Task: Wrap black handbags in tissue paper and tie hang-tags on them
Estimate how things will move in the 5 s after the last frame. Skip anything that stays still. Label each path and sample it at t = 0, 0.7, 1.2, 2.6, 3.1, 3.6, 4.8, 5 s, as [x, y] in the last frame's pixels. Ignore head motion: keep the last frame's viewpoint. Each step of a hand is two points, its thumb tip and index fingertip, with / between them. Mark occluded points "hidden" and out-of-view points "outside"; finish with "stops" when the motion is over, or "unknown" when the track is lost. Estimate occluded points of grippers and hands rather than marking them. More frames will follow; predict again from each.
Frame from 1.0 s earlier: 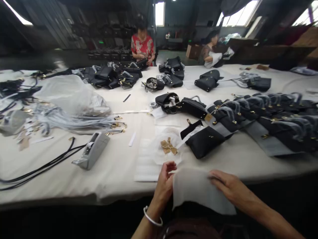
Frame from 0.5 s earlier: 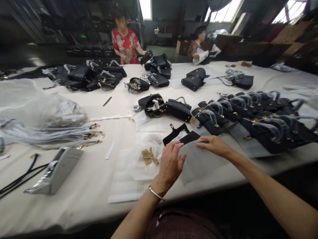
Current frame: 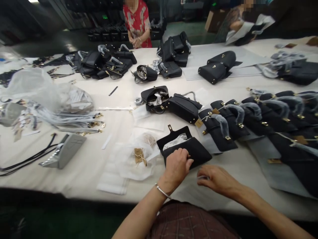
white translucent tissue sheet: [198, 188] [202, 171] [190, 160] [189, 153] [187, 151] [185, 151] [183, 151] [184, 153]
black handbag with gold clasp: [187, 149] [183, 149] [179, 149] stops
left hand: [191, 161]/[187, 158] [184, 150]/[186, 157] [180, 152]/[179, 151] [188, 161]/[190, 155] [186, 161]/[189, 156] [185, 163]/[187, 157] stops
right hand: [199, 181]/[200, 182] [201, 159]/[205, 161] [188, 149]/[191, 147] [188, 145]/[191, 138] [189, 154]/[188, 155] [189, 156]/[187, 158] [185, 155]/[183, 154] [186, 154]/[185, 154]

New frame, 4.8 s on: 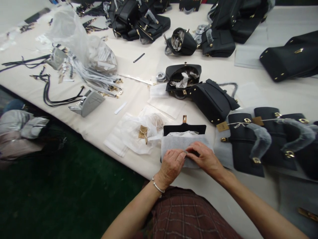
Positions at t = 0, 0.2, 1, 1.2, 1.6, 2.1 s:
right hand: [188, 153]/[187, 151] [190, 153]/[189, 152] [188, 152]/[186, 151] [190, 150]/[186, 152] [191, 150]/[189, 152] [196, 149]/[191, 143]

